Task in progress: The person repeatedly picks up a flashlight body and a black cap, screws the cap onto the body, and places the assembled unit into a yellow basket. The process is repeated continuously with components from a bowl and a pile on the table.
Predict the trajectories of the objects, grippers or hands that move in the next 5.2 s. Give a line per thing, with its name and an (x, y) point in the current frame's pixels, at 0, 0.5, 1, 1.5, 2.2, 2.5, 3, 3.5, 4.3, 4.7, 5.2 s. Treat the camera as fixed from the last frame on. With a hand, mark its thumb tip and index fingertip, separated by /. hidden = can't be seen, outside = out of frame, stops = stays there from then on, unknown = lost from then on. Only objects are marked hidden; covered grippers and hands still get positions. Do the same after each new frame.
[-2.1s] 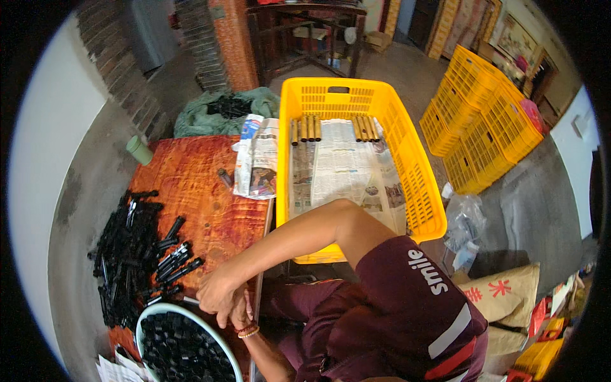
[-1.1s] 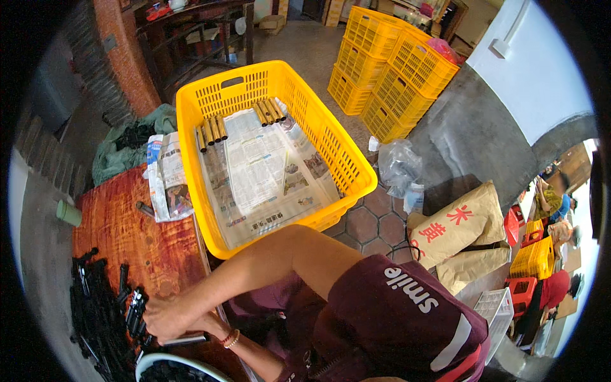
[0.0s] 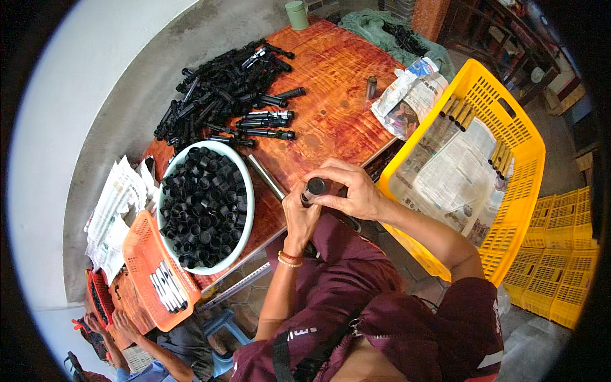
silver flashlight tube with black end: (312, 191) (321, 166) (321, 158) (321, 160) (326, 155) stops
short gray metal rod tool: (371, 88) (371, 88) (371, 88) (371, 88) (358, 81) (352, 78) (320, 127) (313, 137) (310, 145) (308, 151) (309, 153)
left hand: (321, 192)/(311, 191) (328, 176)/(321, 168) (330, 168)/(321, 161) stops
right hand: (318, 201)/(309, 177) (329, 176)/(321, 153) (339, 167)/(333, 152) (346, 157)/(339, 148) (372, 90)/(375, 88) (349, 86)/(353, 82) (311, 135)/(305, 120) (308, 143)/(301, 124) (317, 146)/(311, 131) (315, 150)/(313, 139) (311, 151)/(316, 139)

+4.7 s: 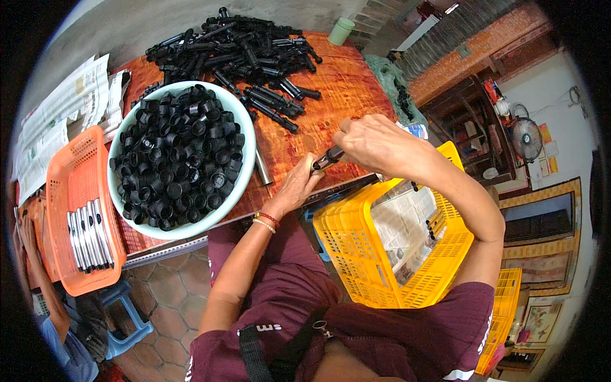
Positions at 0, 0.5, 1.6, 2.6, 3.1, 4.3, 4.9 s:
silver flashlight tube with black end: (320, 163) (321, 164) (312, 161) (82, 218) (84, 234) hidden hidden
hollow silver flashlight tube: (262, 165) (262, 165) (262, 165) (262, 165) (262, 165) (262, 165) (305, 176)
short gray metal rod tool: (336, 152) (334, 153) (387, 123) (371, 130) stops
left hand: (321, 173)/(315, 164) (321, 172)/(314, 166) (314, 172)/(309, 164) (96, 221)/(82, 204) (90, 237)/(84, 232) (283, 187)/(267, 156) (274, 198)/(275, 190)
right hand: (349, 154)/(352, 145) (343, 153)/(351, 146) (390, 116)/(380, 115) (377, 112)/(387, 111) (385, 116)/(389, 113) (378, 122)/(383, 118) (324, 163)/(328, 140)

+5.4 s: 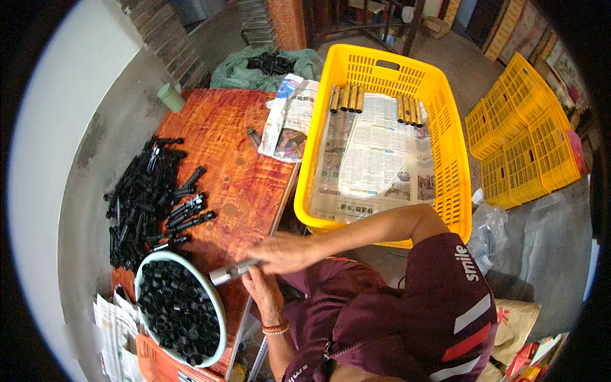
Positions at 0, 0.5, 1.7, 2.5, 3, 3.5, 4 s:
hollow silver flashlight tube: (237, 270) (229, 253) (234, 248) (242, 257) (223, 253) (181, 258) (177, 261)
black plastic flashlight insert: (194, 222) (194, 222) (214, 222) (242, 241) (226, 224) (227, 238) (217, 255)
left hand: (247, 265)/(246, 251) (233, 241)/(233, 242) (242, 239)/(243, 241) (265, 248)/(251, 246) (236, 245)/(239, 243) (169, 254)/(182, 246) (162, 257)/(174, 252)
right hand: (261, 274)/(247, 259) (371, 129)/(374, 130) (231, 213)/(229, 205) (231, 240)/(234, 234) (219, 210)/(217, 214) (224, 229)/(223, 241) (228, 254)/(235, 250)

